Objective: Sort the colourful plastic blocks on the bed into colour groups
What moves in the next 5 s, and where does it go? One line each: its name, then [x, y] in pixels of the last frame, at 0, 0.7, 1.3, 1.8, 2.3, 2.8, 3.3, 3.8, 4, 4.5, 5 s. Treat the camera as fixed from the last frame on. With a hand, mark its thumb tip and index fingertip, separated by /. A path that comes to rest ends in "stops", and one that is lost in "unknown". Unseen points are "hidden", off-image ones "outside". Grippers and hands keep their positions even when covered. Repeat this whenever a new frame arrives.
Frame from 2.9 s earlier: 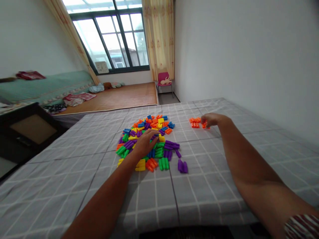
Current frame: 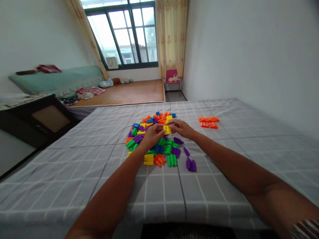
yellow plastic block: [167, 130] [205, 121] [202, 133] [201, 137] [201, 137] [201, 137] [201, 137] [202, 132] [208, 128] [204, 128] [205, 129]
cluster of orange plastic blocks: [209, 122] [209, 122] [209, 122] [207, 121] [203, 118] stops
left hand: [167, 131]/[165, 128] [166, 130]/[166, 128] [168, 133]/[169, 131] [170, 135]/[170, 133] [170, 136]/[172, 135] [171, 136]/[172, 135] [171, 137]/[173, 136] [169, 136]/[171, 135] [168, 134]/[170, 133] [162, 130]/[164, 128] [158, 133]/[158, 131]
right hand: [169, 130]/[167, 126] [203, 120]/[203, 122] [204, 138]/[200, 133] [204, 124]/[202, 115] [201, 123]/[198, 115] [213, 111]/[210, 110] [210, 122]/[212, 121] [203, 137]/[198, 130] [207, 131]/[203, 125] [204, 131]/[202, 124] [175, 120]/[171, 117]

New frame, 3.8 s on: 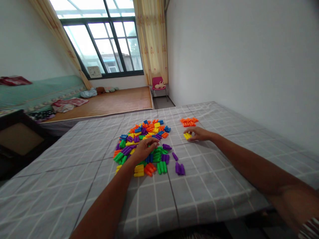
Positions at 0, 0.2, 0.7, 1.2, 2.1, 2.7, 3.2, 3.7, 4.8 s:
yellow plastic block: [188, 136] [193, 131] [189, 132] stops
yellow plastic block: [157, 125] [157, 125] [157, 125] [157, 126] [171, 140] hidden hidden [170, 144] [170, 144]
yellow plastic block: hidden hidden hidden hidden hidden [149, 138] [152, 138] [196, 127] [195, 132]
left hand: [158, 144]/[159, 142] [156, 143]/[158, 141] [150, 139]/[152, 136] [147, 142]/[147, 139] [146, 141]/[146, 141] [146, 143]/[148, 139] [150, 141]/[151, 132] [151, 140]/[153, 137] [146, 140]/[150, 135]
right hand: [189, 140]/[184, 134] [192, 134]/[189, 129] [190, 135]/[188, 128] [163, 127]/[159, 124] [168, 129]/[168, 130] [160, 138]/[156, 138] [155, 139]/[153, 135] [197, 127]/[198, 125] [183, 132]/[184, 128]

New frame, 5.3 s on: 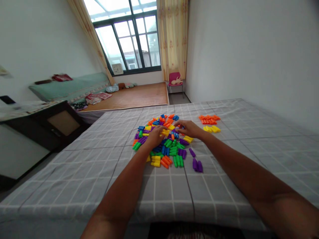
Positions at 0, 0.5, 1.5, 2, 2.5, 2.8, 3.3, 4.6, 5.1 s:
yellow plastic block: [171, 128] [192, 120] [223, 130] stops
left hand: [163, 136]/[168, 131] [167, 133]/[169, 128] [155, 130]/[159, 129] [153, 133]/[158, 130] [151, 134]/[152, 128] [147, 139]/[152, 134] [155, 135]/[155, 130] [160, 122]/[161, 120] [154, 130]/[156, 126]
right hand: [176, 131]/[174, 128] [194, 120]/[194, 118] [206, 118]/[207, 118] [172, 140]/[167, 138] [172, 138]/[167, 135] [172, 137]/[167, 136] [172, 139]/[168, 139] [173, 139]/[168, 139] [174, 134]/[170, 129]

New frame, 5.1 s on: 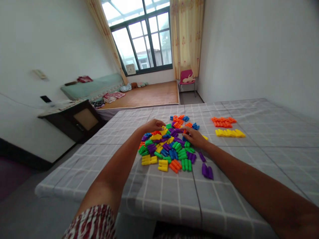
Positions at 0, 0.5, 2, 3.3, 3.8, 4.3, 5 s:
yellow plastic block: [164, 131] hidden [248, 129] [250, 135] stops
yellow plastic block: hidden hidden hidden [147, 160] [147, 160] [167, 126] [210, 137]
right hand: [184, 135]/[180, 130] [184, 136]/[179, 130] [249, 132]/[243, 127] [187, 141]/[182, 141] [148, 163]/[146, 159] [163, 129]/[167, 125] [208, 134]/[208, 134]

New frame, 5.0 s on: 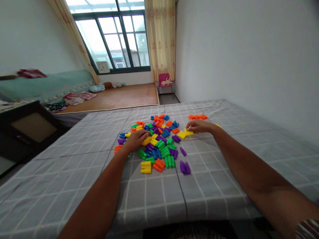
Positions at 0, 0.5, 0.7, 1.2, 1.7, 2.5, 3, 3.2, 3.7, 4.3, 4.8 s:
yellow plastic block: [182, 135] [182, 135] [182, 135] [182, 135] [182, 135] [182, 136] [202, 126] [199, 133] stops
yellow plastic block: [188, 132] [191, 134] [191, 134] [208, 117] [214, 125] stops
left hand: [149, 135]/[150, 134] [150, 134]/[151, 135] [150, 134]/[150, 135] [150, 135]/[150, 136] [149, 135]/[150, 136] [143, 133]/[140, 137] [143, 134]/[141, 136] [143, 134]/[142, 136] [143, 135]/[143, 136] [143, 135]/[143, 136] [143, 140]/[149, 137]
right hand: [186, 130]/[186, 130] [193, 125]/[191, 122] [197, 124]/[195, 122] [207, 124]/[202, 118] [217, 129]/[210, 124] [185, 140]/[178, 135] [201, 130]/[199, 126] [201, 136]/[198, 133] [195, 126]/[193, 124] [195, 135]/[193, 134] [159, 141]/[156, 139]

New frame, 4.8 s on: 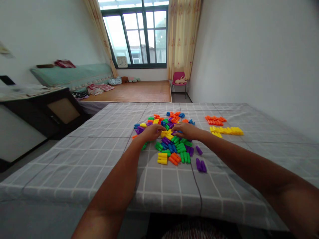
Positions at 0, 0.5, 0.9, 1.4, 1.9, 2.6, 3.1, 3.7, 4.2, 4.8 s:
yellow plastic block: [165, 134] [166, 133] [164, 132] [196, 114] [223, 124] [222, 128] stops
orange plastic block: hidden hidden hidden hidden hidden hidden hidden [187, 121] [231, 117] [226, 120]
left hand: [160, 133]/[165, 130] [160, 132]/[163, 129] [160, 136]/[161, 135] [160, 133]/[162, 134] [161, 131]/[161, 132] [161, 132]/[163, 132] stops
right hand: [175, 135]/[172, 134] [167, 133]/[166, 128] [164, 137]/[162, 134] [196, 110]/[192, 114] [226, 125]/[222, 119] [219, 123]/[216, 119] [174, 122]/[173, 119] [187, 126]/[184, 120] [231, 118]/[228, 114] [229, 121]/[226, 115]

